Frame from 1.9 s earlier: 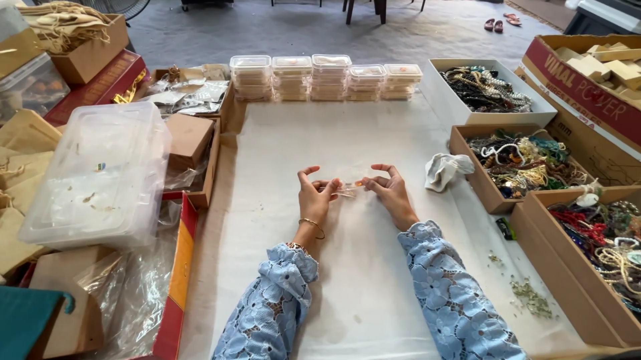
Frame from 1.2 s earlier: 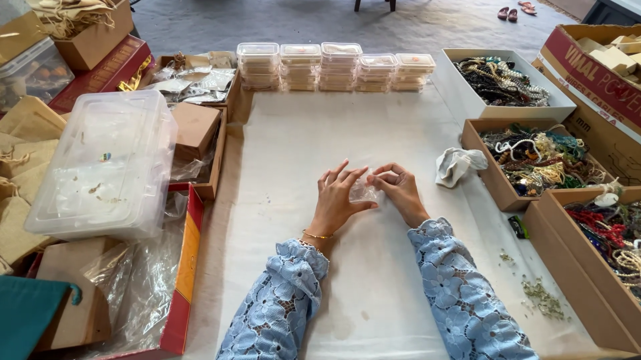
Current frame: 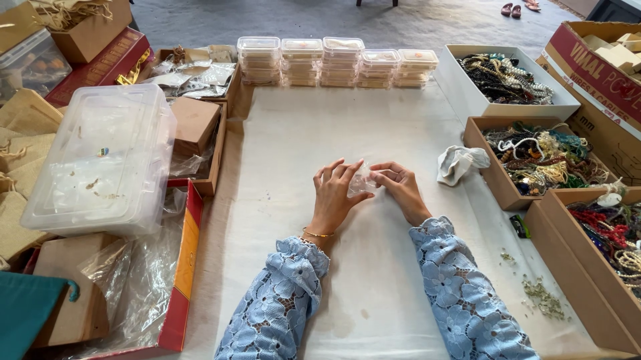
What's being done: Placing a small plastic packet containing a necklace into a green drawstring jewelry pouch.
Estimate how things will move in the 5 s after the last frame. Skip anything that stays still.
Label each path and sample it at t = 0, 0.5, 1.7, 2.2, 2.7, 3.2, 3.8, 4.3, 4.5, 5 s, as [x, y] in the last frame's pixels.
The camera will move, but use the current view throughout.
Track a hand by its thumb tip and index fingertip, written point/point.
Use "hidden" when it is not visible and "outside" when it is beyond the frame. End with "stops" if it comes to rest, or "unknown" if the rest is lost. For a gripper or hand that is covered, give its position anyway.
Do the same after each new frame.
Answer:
small clear plastic packet: [362, 180] [359, 181] [346, 166] [348, 167] [346, 169] [350, 172] [359, 172] [367, 171] [370, 171] [364, 172]
left hand: [374, 196]/[361, 161] [370, 190]/[360, 159] [354, 173]/[337, 149] [356, 176]/[340, 151] [356, 178]/[338, 153] [358, 181]/[342, 154] [364, 184]/[350, 155] stops
right hand: [373, 175]/[371, 169] [376, 172]/[370, 170] [356, 187]/[354, 180] [362, 183]/[360, 176] [370, 188]/[361, 182] [380, 170]/[375, 164] [369, 165]/[364, 159] [364, 172]/[365, 145] [362, 171]/[364, 144] [363, 162]/[368, 148]

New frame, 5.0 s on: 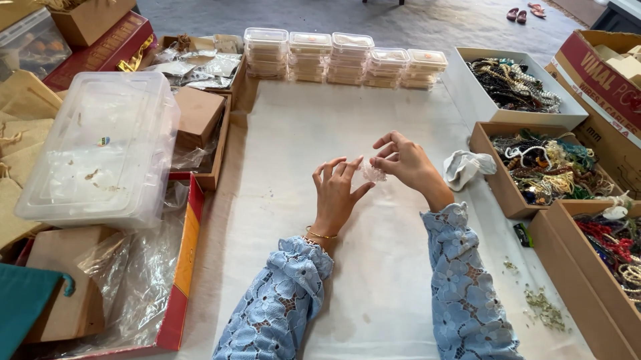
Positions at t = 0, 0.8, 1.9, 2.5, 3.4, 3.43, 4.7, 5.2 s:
small clear plastic packet: [374, 172] [365, 169] [359, 172] [406, 137] [370, 173] stops
left hand: [373, 184]/[360, 156] [371, 177]/[355, 154] [371, 175]/[355, 152] [368, 169]/[349, 147] [371, 170]/[368, 164] [370, 169]/[368, 164] [377, 182]/[379, 178] [373, 175]/[375, 173]
right hand: [373, 162]/[378, 148] [376, 163]/[378, 156] [360, 170]/[368, 164] [410, 139]/[413, 135] [378, 173]/[375, 166] [378, 173]/[375, 167] [383, 173]/[381, 170] [387, 171]/[391, 163]

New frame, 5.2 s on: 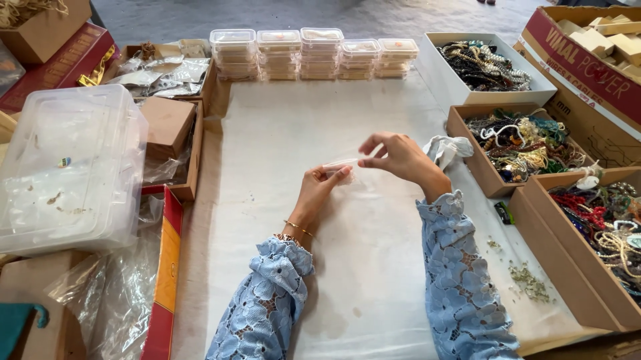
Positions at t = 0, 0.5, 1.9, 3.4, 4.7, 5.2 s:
small clear plastic packet: [342, 170] [343, 172] [343, 168] [352, 172] stops
right hand: [359, 164]/[362, 155] [359, 171]/[362, 166] [354, 163]/[357, 159] [361, 149]/[364, 146] [365, 168]/[362, 166] [367, 171]/[362, 166]

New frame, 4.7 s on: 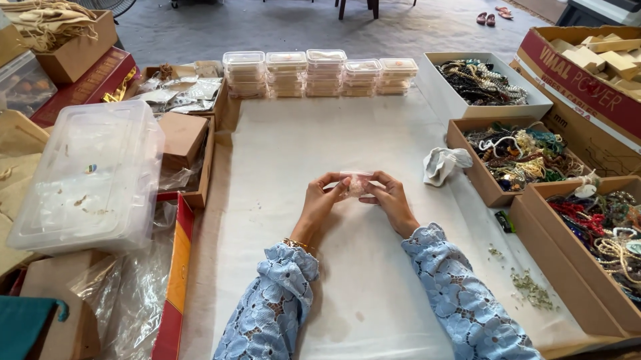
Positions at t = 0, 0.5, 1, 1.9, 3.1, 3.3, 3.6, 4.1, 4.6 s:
left hand: [347, 179]/[348, 176] [345, 184]/[351, 179] [351, 183]/[344, 171] [356, 196]/[356, 175] [347, 180]/[347, 179] [343, 177]/[342, 175] [343, 176]/[342, 174] [337, 173]/[339, 173] [347, 181]/[344, 178]
right hand: [366, 182]/[363, 180] [368, 185]/[363, 180] [372, 187]/[366, 182] [373, 179]/[371, 172] [370, 177]/[365, 176] [378, 173]/[375, 174] [363, 183]/[361, 182] [367, 179]/[366, 183] [367, 180]/[363, 178]

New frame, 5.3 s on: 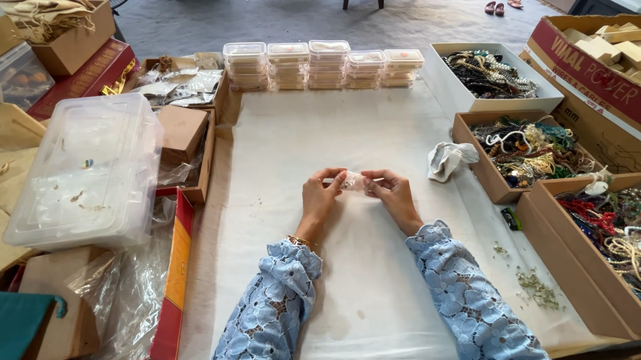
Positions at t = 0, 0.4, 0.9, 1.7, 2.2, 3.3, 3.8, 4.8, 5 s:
left hand: [345, 172]/[345, 169] [347, 179]/[340, 170] [354, 184]/[350, 176] [351, 183]/[350, 178] [345, 172]/[337, 158] [354, 352]/[352, 315] outside [128, 211]/[124, 206] [65, 228]/[63, 220]
right hand: [368, 179]/[363, 173] [366, 181]/[365, 174] [361, 184]/[357, 176] [357, 184]/[356, 177] [364, 175]/[365, 162] [345, 183]/[353, 158] [349, 186]/[360, 159] [354, 195]/[363, 165] [353, 195]/[363, 166]

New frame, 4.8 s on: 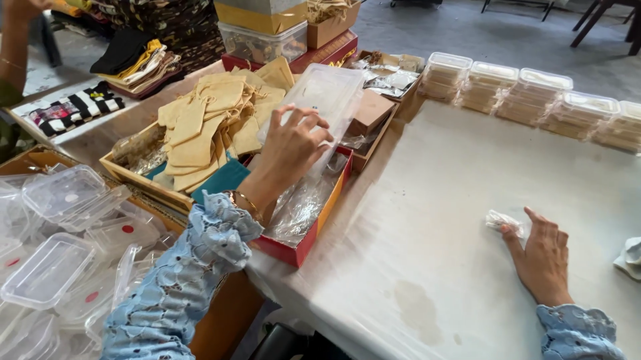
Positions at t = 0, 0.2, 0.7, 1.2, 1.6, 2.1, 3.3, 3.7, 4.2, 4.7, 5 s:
green drawstring pouch: [220, 180] [220, 180] [220, 180] [232, 185] [262, 156] [496, 260] [511, 277] [512, 274] [507, 266] stops
left hand: [328, 149]/[328, 144] [296, 141]/[298, 136] [182, 151]/[178, 145] [232, 177]/[221, 158] [254, 154]/[253, 138] [501, 242]/[502, 233] [503, 266]/[510, 254] [502, 264]/[508, 254] [513, 263]/[512, 246] [509, 261]/[508, 241] [491, 213]/[518, 222]
right hand: [502, 232]/[527, 209] [500, 232]/[527, 210] [497, 227]/[527, 209] [498, 229]/[527, 207] [494, 231]/[522, 204] [558, 230]/[568, 219] outside outside outside [541, 274]/[563, 262] [522, 267]/[539, 259]

